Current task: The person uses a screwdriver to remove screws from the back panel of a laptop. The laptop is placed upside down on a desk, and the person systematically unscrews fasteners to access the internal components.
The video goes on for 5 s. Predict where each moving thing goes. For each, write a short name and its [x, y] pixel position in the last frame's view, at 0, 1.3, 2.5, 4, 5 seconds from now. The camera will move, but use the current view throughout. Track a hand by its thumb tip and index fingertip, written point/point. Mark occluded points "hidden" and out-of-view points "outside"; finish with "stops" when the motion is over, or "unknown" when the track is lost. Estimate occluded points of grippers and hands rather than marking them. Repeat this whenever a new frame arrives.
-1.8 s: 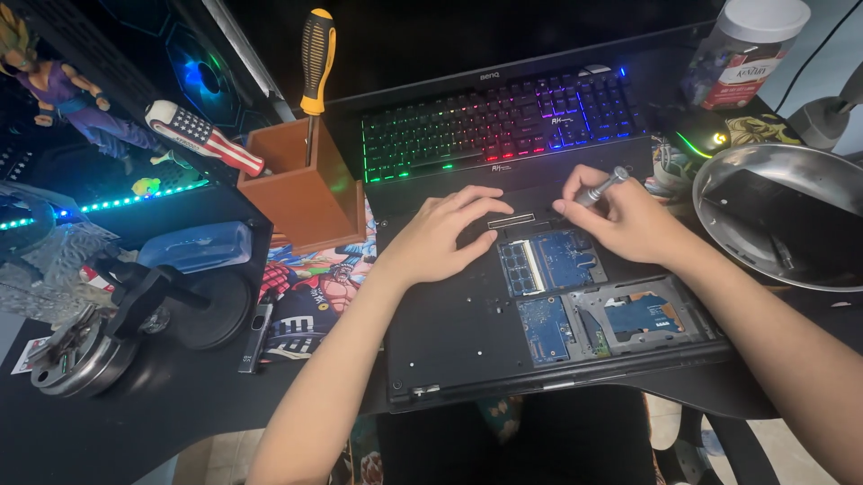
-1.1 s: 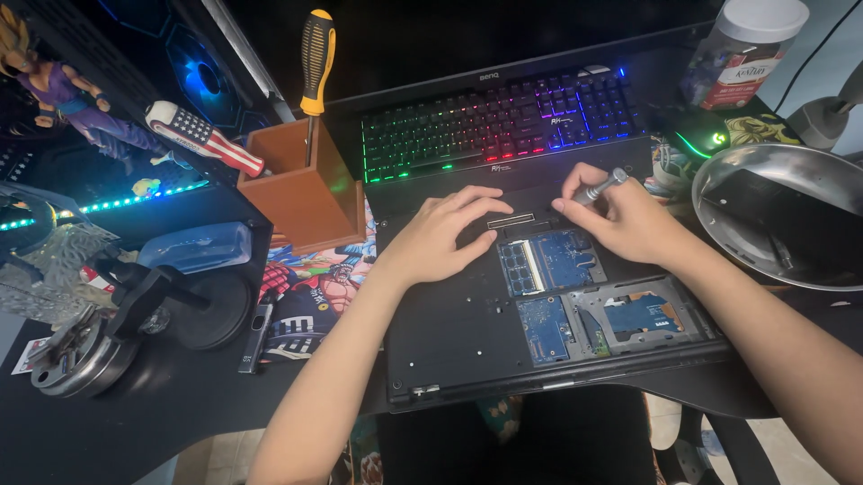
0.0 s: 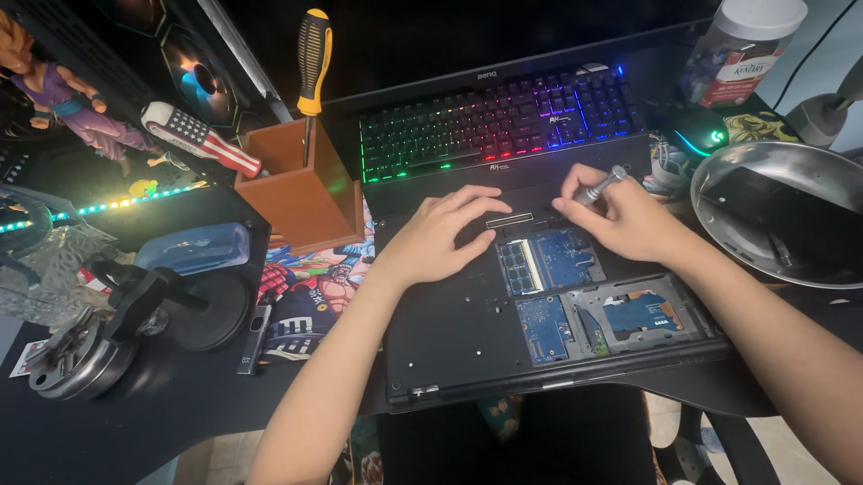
small silver precision screwdriver: [587, 194] [593, 182] [569, 179] stops
left hand: [490, 235]/[509, 211] [491, 236]/[509, 212] [549, 210]/[580, 179] [488, 222]/[502, 196] [491, 224]/[503, 197]
right hand: [563, 204]/[565, 212] [569, 189]/[571, 196] [540, 197]/[542, 194] [542, 201]/[559, 220] [548, 201]/[557, 209]

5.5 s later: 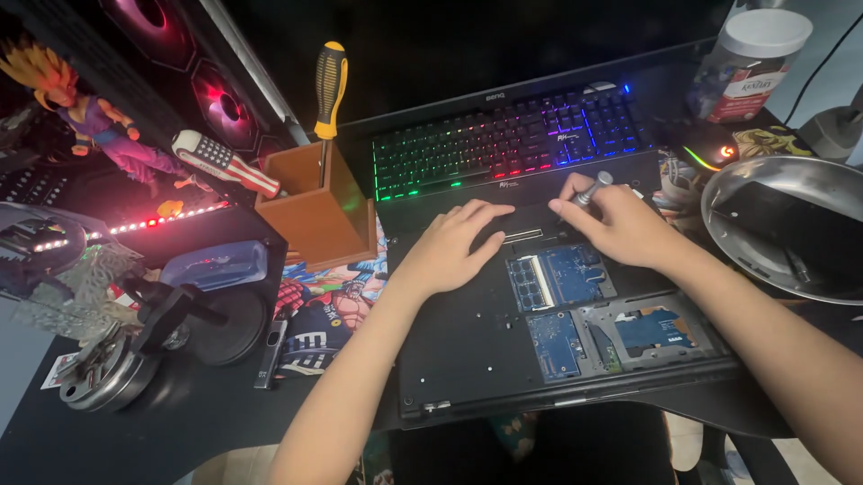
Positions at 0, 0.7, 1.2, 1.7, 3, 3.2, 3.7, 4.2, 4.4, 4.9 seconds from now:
small silver precision screwdriver: [583, 199] [582, 200] [582, 199] [583, 197] [596, 190] [596, 192] [594, 194] [595, 197] [598, 194] [606, 187]
right hand: [560, 209]/[567, 223] [560, 211]/[566, 223] [561, 210]/[568, 224] [561, 210]/[567, 224] [571, 199]/[577, 211] [573, 199]/[580, 211] [569, 206]/[578, 219] [569, 205]/[579, 218] [570, 204]/[580, 218] [578, 192]/[585, 208]

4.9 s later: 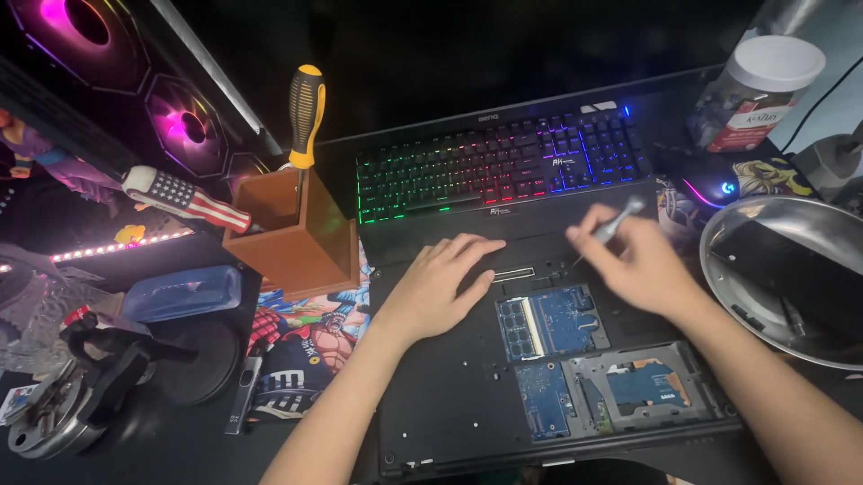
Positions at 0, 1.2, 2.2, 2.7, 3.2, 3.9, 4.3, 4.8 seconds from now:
small silver precision screwdriver: [605, 230] [611, 228] [597, 245] [598, 245] [599, 247] stops
left hand: [490, 274]/[501, 245] [503, 278]/[515, 241] [494, 286]/[508, 253] [496, 286]/[507, 252] [497, 285]/[508, 252] [495, 282]/[506, 251] [503, 273]/[516, 243] [602, 319]/[637, 286]
right hand: [575, 233]/[582, 252] [575, 236]/[598, 258] [566, 251]/[588, 270] [566, 253]/[596, 277] [567, 254]/[591, 276] [567, 255]/[586, 269] [566, 255]/[583, 264] [567, 259]/[597, 272]

